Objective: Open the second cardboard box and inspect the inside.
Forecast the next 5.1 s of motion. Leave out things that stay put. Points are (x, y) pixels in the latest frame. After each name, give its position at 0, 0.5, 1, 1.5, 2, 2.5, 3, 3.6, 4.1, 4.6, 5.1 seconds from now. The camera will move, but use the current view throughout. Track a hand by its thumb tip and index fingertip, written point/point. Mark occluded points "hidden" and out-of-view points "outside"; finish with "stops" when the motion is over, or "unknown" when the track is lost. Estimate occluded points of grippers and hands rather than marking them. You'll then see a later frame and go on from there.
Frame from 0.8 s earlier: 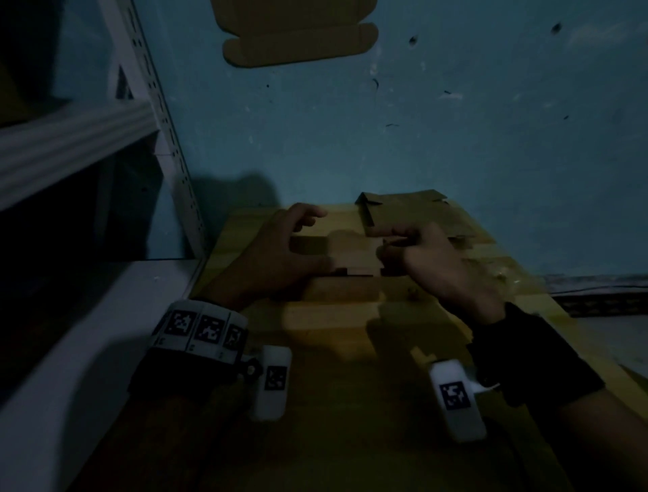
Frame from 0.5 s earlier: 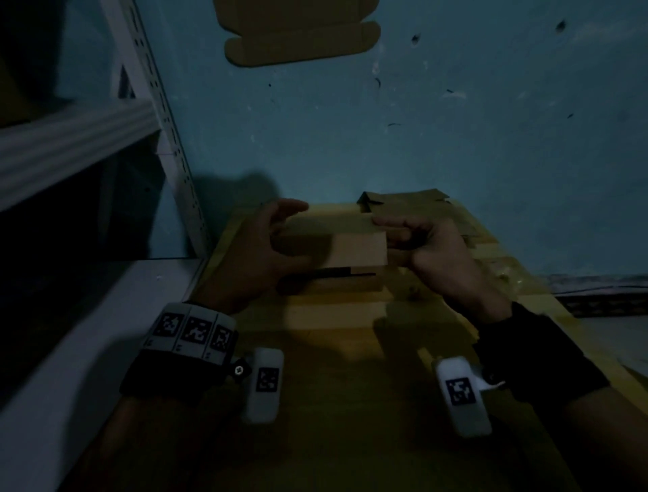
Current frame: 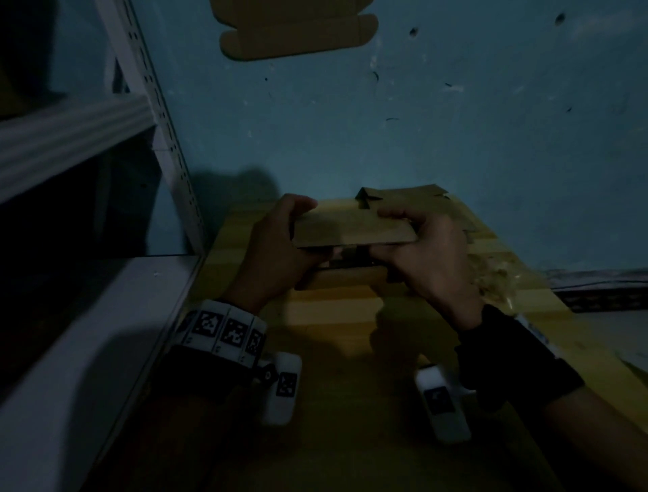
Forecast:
small brown cardboard box: (349, 243) (340, 255) (361, 235) (353, 214) (347, 227) (344, 235) (348, 235) (318, 223) (359, 232) (341, 218) (324, 212)
left hand: (341, 251)/(318, 205) (319, 253)/(319, 213) (341, 288)/(315, 186) (289, 198)/(306, 212) (278, 232)/(299, 225) (298, 234)/(318, 217) (285, 223)/(278, 235) (295, 224)/(289, 214) (320, 270)/(314, 195) (309, 260)/(289, 182) (282, 212)/(283, 188)
right hand: (365, 242)/(379, 208) (376, 244)/(373, 212) (425, 214)/(401, 211) (422, 203)/(411, 219) (416, 202)/(416, 224) (418, 204)/(406, 220) (426, 193)/(404, 192) (408, 232)/(384, 207) (370, 233)/(391, 210) (405, 214)/(382, 220) (373, 239)/(379, 201)

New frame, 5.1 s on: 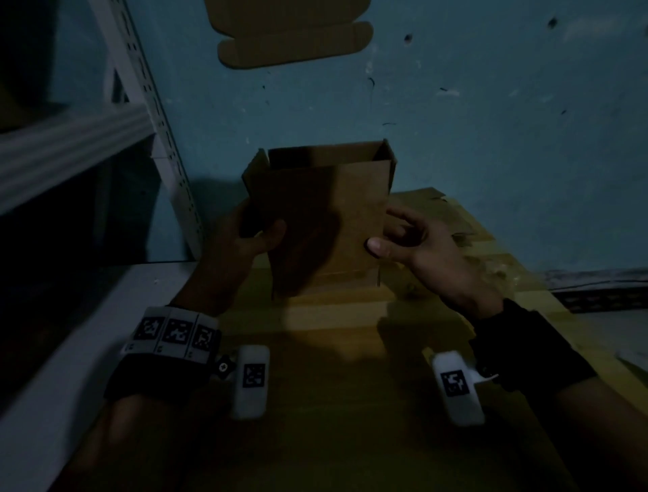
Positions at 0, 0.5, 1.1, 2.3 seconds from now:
small brown cardboard box: (322, 218) (337, 233) (336, 244) (438, 182)
left hand: (280, 219)/(281, 195) (272, 206)/(293, 202) (296, 234)/(290, 217) (231, 239)/(243, 244)
right hand: (371, 243)/(376, 206) (376, 241)/(382, 220) (384, 230)/(375, 227) (448, 191)/(447, 194)

